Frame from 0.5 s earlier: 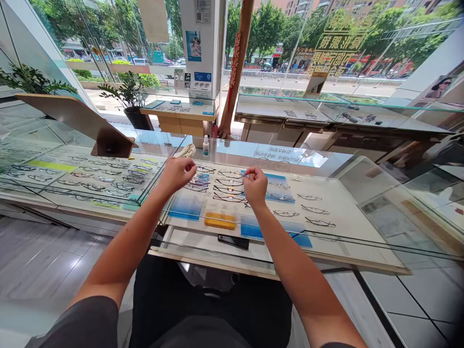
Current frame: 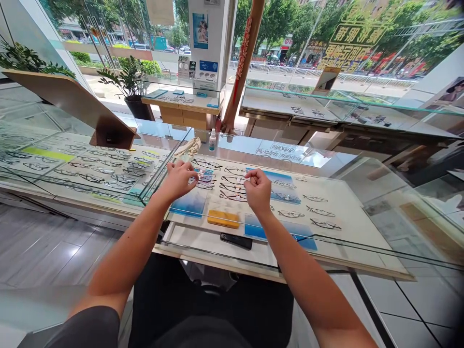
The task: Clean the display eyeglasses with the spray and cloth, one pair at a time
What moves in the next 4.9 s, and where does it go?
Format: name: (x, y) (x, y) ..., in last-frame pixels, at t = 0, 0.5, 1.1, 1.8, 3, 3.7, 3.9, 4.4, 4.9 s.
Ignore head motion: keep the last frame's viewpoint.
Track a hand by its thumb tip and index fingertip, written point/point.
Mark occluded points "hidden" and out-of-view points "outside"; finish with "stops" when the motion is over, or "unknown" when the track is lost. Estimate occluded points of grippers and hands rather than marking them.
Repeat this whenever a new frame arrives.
thin dark purple-framed eyeglasses: (229, 181) (226, 180) (244, 180) (241, 185) (225, 192) (223, 201) (223, 201) (213, 204) (210, 211)
left hand: (196, 181)/(197, 182) (209, 180)/(207, 183) (235, 196)/(237, 199) (237, 199)/(237, 203) (218, 190)/(217, 193) (215, 201)/(213, 202) (216, 199)/(213, 201) (205, 206)/(204, 205) (206, 210)/(204, 211)
right hand: (247, 183)/(247, 180) (250, 175)/(249, 176) (241, 174)/(237, 170) (240, 173)/(238, 174) (218, 193)/(225, 191) (217, 201)/(224, 197) (218, 201)/(224, 197) (216, 202)/(224, 200) (215, 203)/(223, 202)

